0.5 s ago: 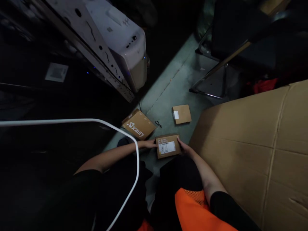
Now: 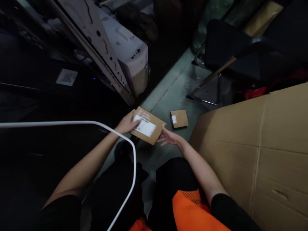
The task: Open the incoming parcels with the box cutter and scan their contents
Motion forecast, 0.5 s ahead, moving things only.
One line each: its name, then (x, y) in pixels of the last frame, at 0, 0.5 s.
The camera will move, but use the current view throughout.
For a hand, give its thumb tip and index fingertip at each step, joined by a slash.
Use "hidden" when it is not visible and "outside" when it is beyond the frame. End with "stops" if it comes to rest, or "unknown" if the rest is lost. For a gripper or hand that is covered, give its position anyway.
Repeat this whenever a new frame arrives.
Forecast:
cardboard parcel with large white label: (147, 126) (136, 122)
left hand: (141, 120)/(138, 113) (130, 112)/(126, 104)
right hand: (162, 126)/(155, 134) (173, 121)/(176, 120)

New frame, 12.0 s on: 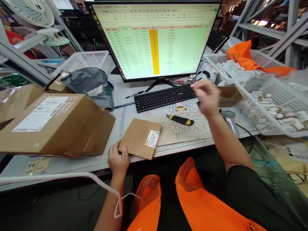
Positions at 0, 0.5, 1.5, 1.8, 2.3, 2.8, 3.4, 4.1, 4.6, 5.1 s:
small flat cardboard parcel: (141, 138) (140, 138) (150, 138) (153, 138) (147, 138) (145, 138) (128, 146) (135, 135) stops
black and yellow box cutter: (180, 119) (180, 119) (185, 125) (181, 145) (175, 151) (172, 147) (193, 133) (161, 148) (162, 143) (180, 120)
left hand: (123, 145)/(121, 140) (149, 160)/(144, 153) unknown
right hand: (190, 94)/(187, 91) (179, 99)/(181, 96) (186, 130)/(183, 122) (186, 149)/(181, 141) (181, 152)/(176, 145) (180, 148)/(175, 140) (195, 138)/(192, 130) (168, 151)/(163, 142) (168, 146)/(163, 138) (181, 125)/(179, 118)

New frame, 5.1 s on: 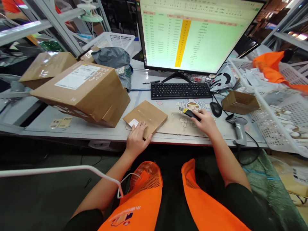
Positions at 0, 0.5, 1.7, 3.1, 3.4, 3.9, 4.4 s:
small flat cardboard parcel: (145, 119) (143, 121) (161, 124) (160, 122) (158, 121) (165, 126) (161, 126)
black and yellow box cutter: (191, 114) (163, 130) (171, 125) (205, 116) stops
left hand: (148, 134)/(146, 126) (132, 126)/(129, 119) (158, 139)/(150, 118) unknown
right hand: (190, 118)/(190, 112) (168, 133)/(164, 127) (174, 128)/(171, 123) (172, 125)/(173, 116) (163, 126)/(165, 120) (186, 147)/(183, 147) (176, 129)/(173, 120)

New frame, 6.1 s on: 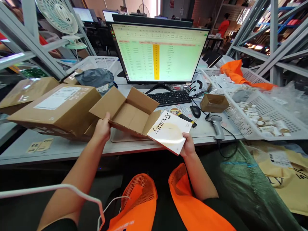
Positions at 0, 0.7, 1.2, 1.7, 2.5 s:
gray barcode scanner: (217, 126) (217, 126) (219, 124) (199, 130) hidden
flat cream product box: (169, 132) (133, 118) (126, 109) (136, 109) hidden
right hand: (181, 132)/(172, 127) (171, 124)/(156, 119) (212, 128)/(216, 126) (193, 140)/(190, 131) unknown

